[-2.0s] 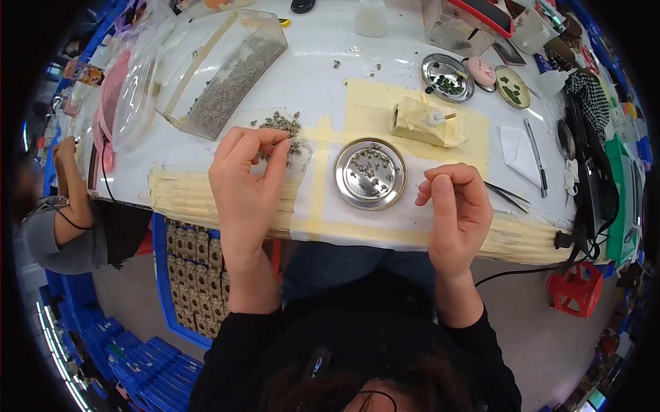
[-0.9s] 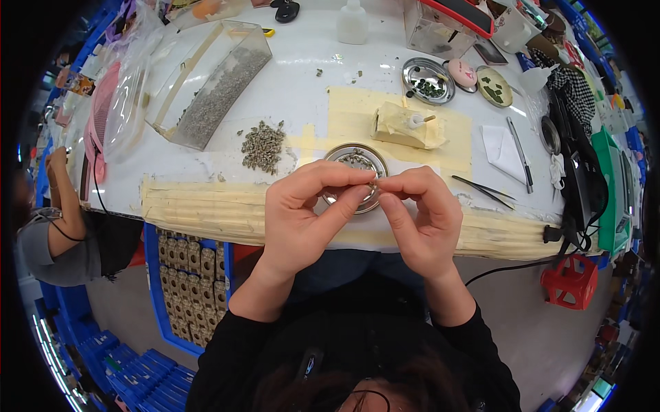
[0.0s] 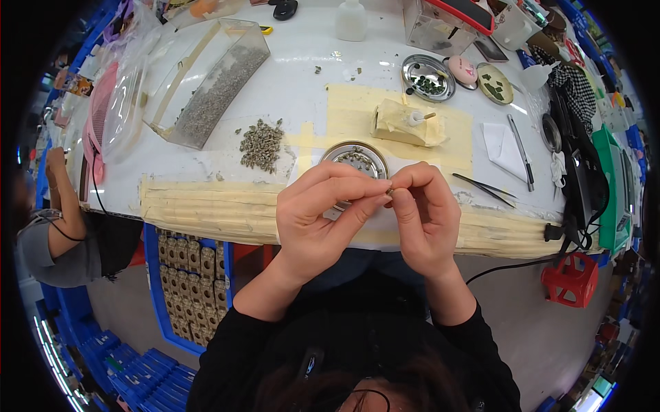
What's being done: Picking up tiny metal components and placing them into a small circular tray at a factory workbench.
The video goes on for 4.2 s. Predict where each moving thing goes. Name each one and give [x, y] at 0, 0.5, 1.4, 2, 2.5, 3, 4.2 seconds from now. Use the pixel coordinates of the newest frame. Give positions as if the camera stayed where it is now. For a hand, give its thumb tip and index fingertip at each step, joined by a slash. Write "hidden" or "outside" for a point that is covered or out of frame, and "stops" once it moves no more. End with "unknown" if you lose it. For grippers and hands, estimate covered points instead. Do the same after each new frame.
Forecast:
tiny metal component: [390, 192] [390, 189] [389, 191] [388, 188] [388, 182] [375, 167] hidden
needle applicator with tan handle: [428, 115] [428, 115] [428, 115] [428, 115] [428, 115] [430, 115] [427, 166]
left hand: [376, 198]/[383, 182] [379, 198]/[379, 183] [375, 195]/[381, 182] [373, 195]/[377, 181] [374, 187]/[377, 174] [364, 171]/[364, 158] unknown
right hand: [388, 190]/[390, 187] [390, 191]/[394, 187] [394, 189]/[391, 188] [395, 192]/[392, 185] [404, 183]/[407, 174] [438, 119]/[442, 111] [434, 172]/[432, 157]

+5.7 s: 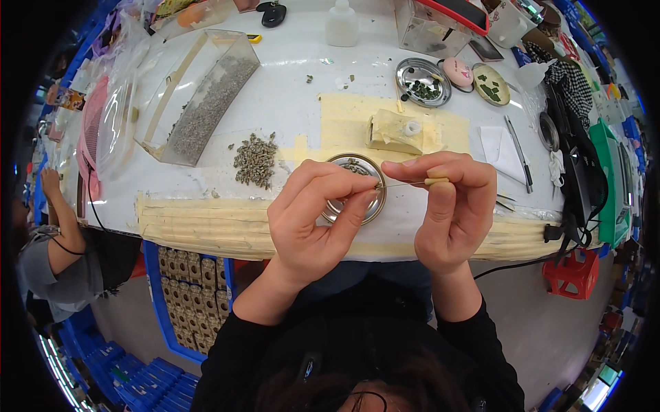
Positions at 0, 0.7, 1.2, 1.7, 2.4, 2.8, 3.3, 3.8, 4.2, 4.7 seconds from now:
needle applicator with tan handle: [429, 181] [426, 179] [460, 139] [426, 126] stops
left hand: [365, 191]/[365, 179] [366, 190]/[366, 178] [363, 187]/[364, 177] [364, 192]/[366, 182] [366, 195]/[367, 186] [365, 185]/[366, 178] [369, 186]/[370, 177] [367, 182]/[368, 172] [371, 189]/[374, 179] [377, 198]/[378, 183]
right hand: [439, 184]/[437, 171] [430, 180]/[430, 168] [461, 142]/[467, 138] [418, 156]/[418, 145] [380, 192]/[381, 194] [401, 177]/[397, 178] [389, 184]/[390, 181] [395, 179]/[404, 173] [388, 185]/[391, 183] [389, 188]/[396, 185]

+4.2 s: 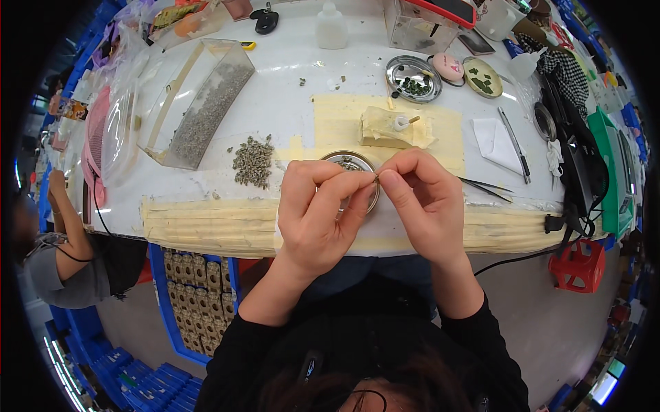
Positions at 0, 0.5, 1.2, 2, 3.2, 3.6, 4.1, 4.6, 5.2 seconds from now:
tiny metal component: [376, 176] [378, 184] [374, 192] [370, 181] [382, 187] [379, 189] stops
left hand: [364, 184]/[365, 173] [370, 193]/[368, 177] [368, 197]/[363, 185] [362, 185]/[358, 175] [371, 194]/[369, 181] stops
right hand: [380, 179]/[382, 178] [381, 182]/[387, 179] [384, 180]/[365, 181] [392, 183]/[382, 167] [387, 187]/[381, 185] [387, 184]/[375, 185] stops

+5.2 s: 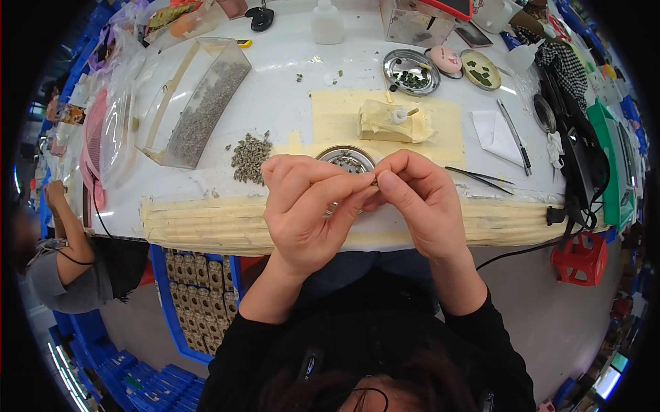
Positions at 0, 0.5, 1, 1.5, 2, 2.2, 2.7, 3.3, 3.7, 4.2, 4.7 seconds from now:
left hand: [367, 190]/[364, 177] [363, 179]/[360, 167] [368, 187]/[370, 174] [366, 202]/[364, 189] [365, 187]/[363, 176] [362, 184]/[363, 172] [368, 194]/[373, 180] [362, 188]/[362, 175] [359, 183]/[362, 172] [364, 204]/[370, 182] [362, 187]/[365, 176]
right hand: [383, 177]/[372, 178] [375, 182]/[381, 167] [383, 183]/[382, 179] [384, 185]/[370, 189] [378, 188]/[382, 174] [379, 184]/[385, 173] [390, 179]/[382, 182] [384, 180]/[378, 174] [377, 179]/[383, 170] [384, 183]/[374, 188] [381, 178]/[384, 173]

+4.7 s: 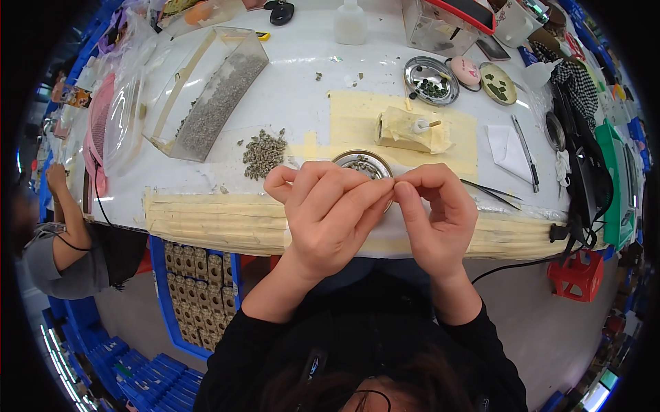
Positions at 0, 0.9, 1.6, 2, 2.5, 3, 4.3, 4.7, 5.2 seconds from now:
right hand: [397, 187]/[400, 182] [400, 186]/[390, 185] [398, 189]/[389, 178] [401, 189]/[392, 175] [402, 189]/[391, 176] [401, 188]/[390, 176] [395, 184]/[390, 169] [397, 185]/[392, 165] [407, 183]/[396, 173]

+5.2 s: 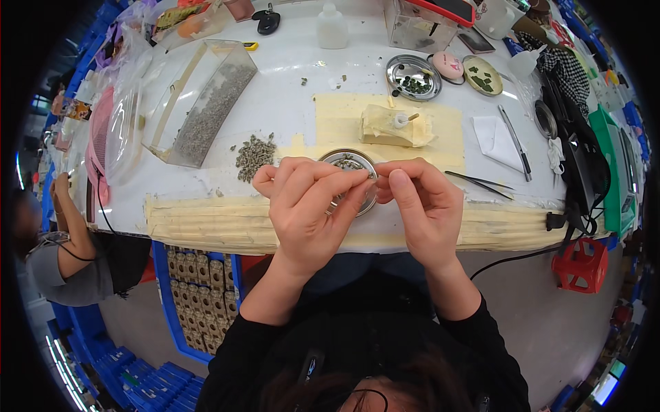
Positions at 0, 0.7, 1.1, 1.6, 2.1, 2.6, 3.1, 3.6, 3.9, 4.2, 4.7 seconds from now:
tiny metal component: hidden hidden hidden hidden hidden [325, 170] [364, 177] [379, 192] [383, 194] [386, 195] [379, 189]
left hand: [361, 184]/[359, 174] [359, 188]/[356, 185] [324, 185]/[320, 176] [332, 181]/[323, 169] [268, 172]/[262, 171] [317, 169]/[320, 159] [357, 186]/[360, 165] [371, 202]/[374, 179] [374, 203]/[379, 182] [375, 206]/[380, 186] [371, 199]/[371, 185]
right hand: [392, 177]/[381, 168] [399, 173]/[386, 168] [400, 173]/[387, 168] [399, 173]/[387, 170] [398, 174]/[384, 173] [391, 182]/[379, 178] [377, 194]/[385, 182] [378, 194]/[385, 187] [386, 194]/[387, 191] [389, 197]/[384, 196] [379, 193]/[383, 189]

